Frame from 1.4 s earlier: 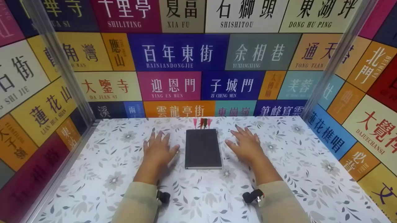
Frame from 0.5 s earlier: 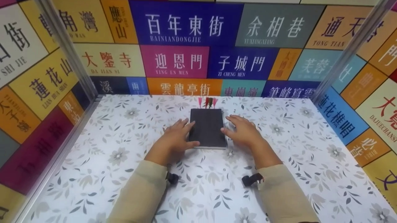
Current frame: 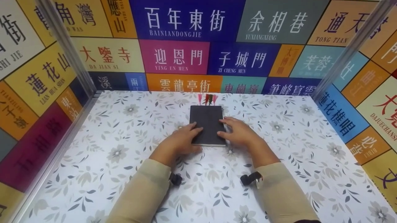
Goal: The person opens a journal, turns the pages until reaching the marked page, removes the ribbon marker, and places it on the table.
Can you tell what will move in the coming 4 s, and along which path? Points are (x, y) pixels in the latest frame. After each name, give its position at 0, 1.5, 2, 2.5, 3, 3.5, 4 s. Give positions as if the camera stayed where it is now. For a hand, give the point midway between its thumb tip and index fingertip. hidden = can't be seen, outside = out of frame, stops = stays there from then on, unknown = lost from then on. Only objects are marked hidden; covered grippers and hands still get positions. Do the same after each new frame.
black hardcover journal: (207, 125) (208, 123) (207, 125) (204, 125) (199, 125) (194, 123) (192, 124)
left hand: (206, 135) (210, 128) (207, 120) (200, 117) (193, 117) (182, 117) (181, 122)
right hand: (222, 124) (221, 114) (222, 110) (216, 121) (215, 132) (216, 134) (216, 136)

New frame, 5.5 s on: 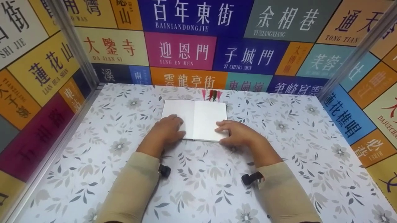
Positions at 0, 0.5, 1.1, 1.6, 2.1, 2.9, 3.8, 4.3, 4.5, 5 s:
left hand: (188, 124) (190, 123) (190, 123) (190, 123) (191, 123) (200, 120) (198, 113) (195, 109) (194, 110) (193, 114)
right hand: (222, 134) (222, 134) (223, 133) (224, 131) (226, 123) (219, 113) (219, 111) (220, 117) (221, 117) (221, 120)

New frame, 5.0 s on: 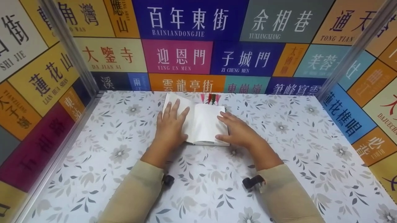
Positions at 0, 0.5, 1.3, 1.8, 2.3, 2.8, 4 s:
left hand: (192, 119) (191, 122) (191, 128) (194, 128) (195, 127) stops
right hand: (221, 123) (222, 123) (219, 136) (221, 136) (222, 135) (223, 130) (218, 121)

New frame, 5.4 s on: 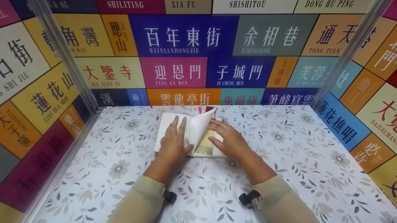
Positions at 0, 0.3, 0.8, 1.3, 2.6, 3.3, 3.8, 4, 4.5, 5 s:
yellow bookmark with green tassel: (206, 140) (206, 140) (206, 140) (206, 136) (216, 136) (217, 137) (218, 137) (218, 136) (223, 132) (233, 127)
left hand: (194, 128) (196, 132) (194, 138) (191, 140) stops
right hand: (212, 129) (211, 132) (210, 137) (209, 144) (223, 148) (221, 128) (221, 133) (225, 129) (233, 123) (243, 118)

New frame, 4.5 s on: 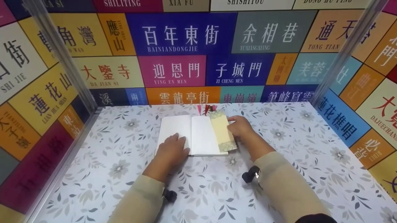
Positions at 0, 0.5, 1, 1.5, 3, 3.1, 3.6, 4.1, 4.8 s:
yellow bookmark with green tassel: (223, 131) (233, 125) (240, 127) stops
right hand: (232, 121) (243, 116) (250, 118) (247, 116) (222, 121) (221, 123) (219, 132) (220, 145) (223, 141)

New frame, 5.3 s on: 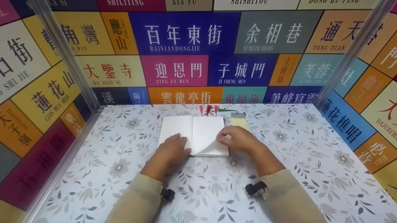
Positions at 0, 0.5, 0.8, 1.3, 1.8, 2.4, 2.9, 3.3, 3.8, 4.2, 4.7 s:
left hand: (192, 141) (196, 141) (197, 141) (198, 137) (199, 134) (196, 126) (195, 130) (193, 134) unknown
right hand: (222, 138) (220, 131) (217, 129) (215, 128) (214, 126) (215, 125) (217, 133) (219, 141) (221, 145) (221, 146) (222, 148)

